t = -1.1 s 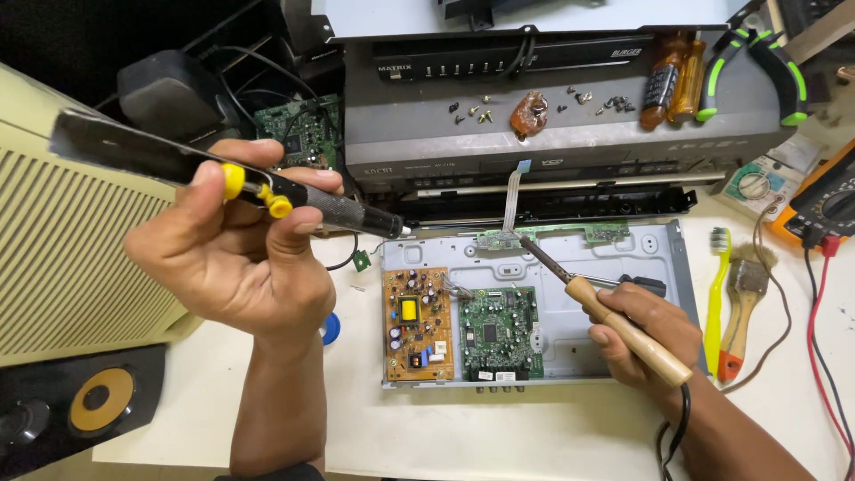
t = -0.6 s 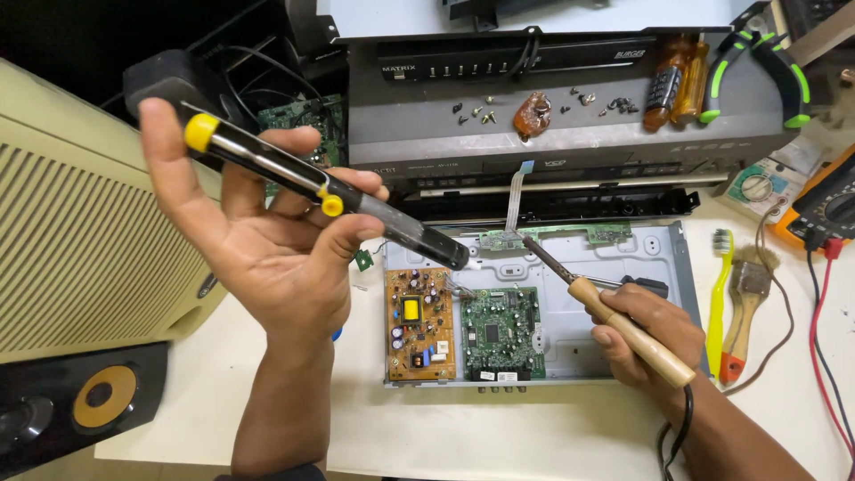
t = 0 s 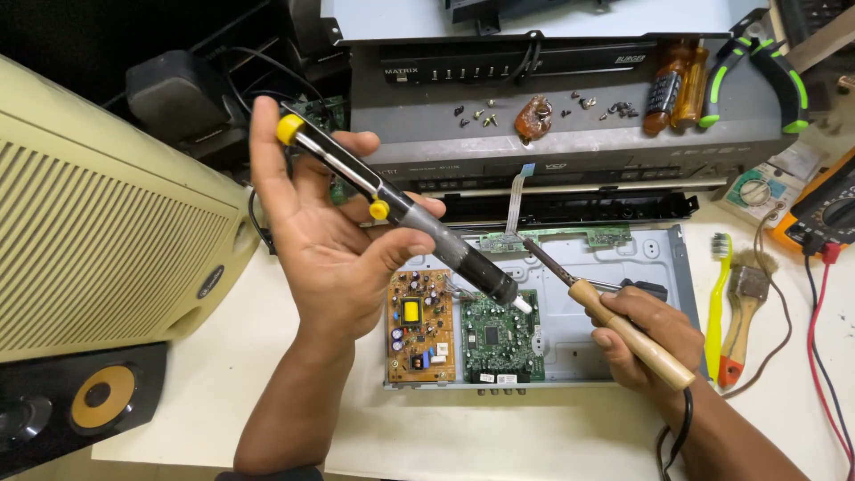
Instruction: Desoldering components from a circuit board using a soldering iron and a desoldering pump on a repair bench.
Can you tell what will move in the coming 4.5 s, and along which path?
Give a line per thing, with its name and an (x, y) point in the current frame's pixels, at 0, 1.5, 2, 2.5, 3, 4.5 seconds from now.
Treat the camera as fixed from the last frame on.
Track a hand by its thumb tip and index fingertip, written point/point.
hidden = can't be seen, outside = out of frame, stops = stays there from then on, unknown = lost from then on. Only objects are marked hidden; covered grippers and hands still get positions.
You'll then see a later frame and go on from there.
black desoldering pump with yellow plunger: (387, 203) (387, 194) (351, 250) (399, 411) hidden (460, 201)
left hand: (424, 231)/(259, 115) (420, 215)/(337, 179) (416, 286)/(206, 210) outside/(319, 456) (276, 474)/(312, 441) (469, 214)/(477, 190)
right hand: (600, 331)/(605, 299) (601, 334)/(606, 301) (601, 333)/(606, 300) (601, 335)/(606, 300) (602, 336)/(611, 300) (583, 332)/(590, 301)

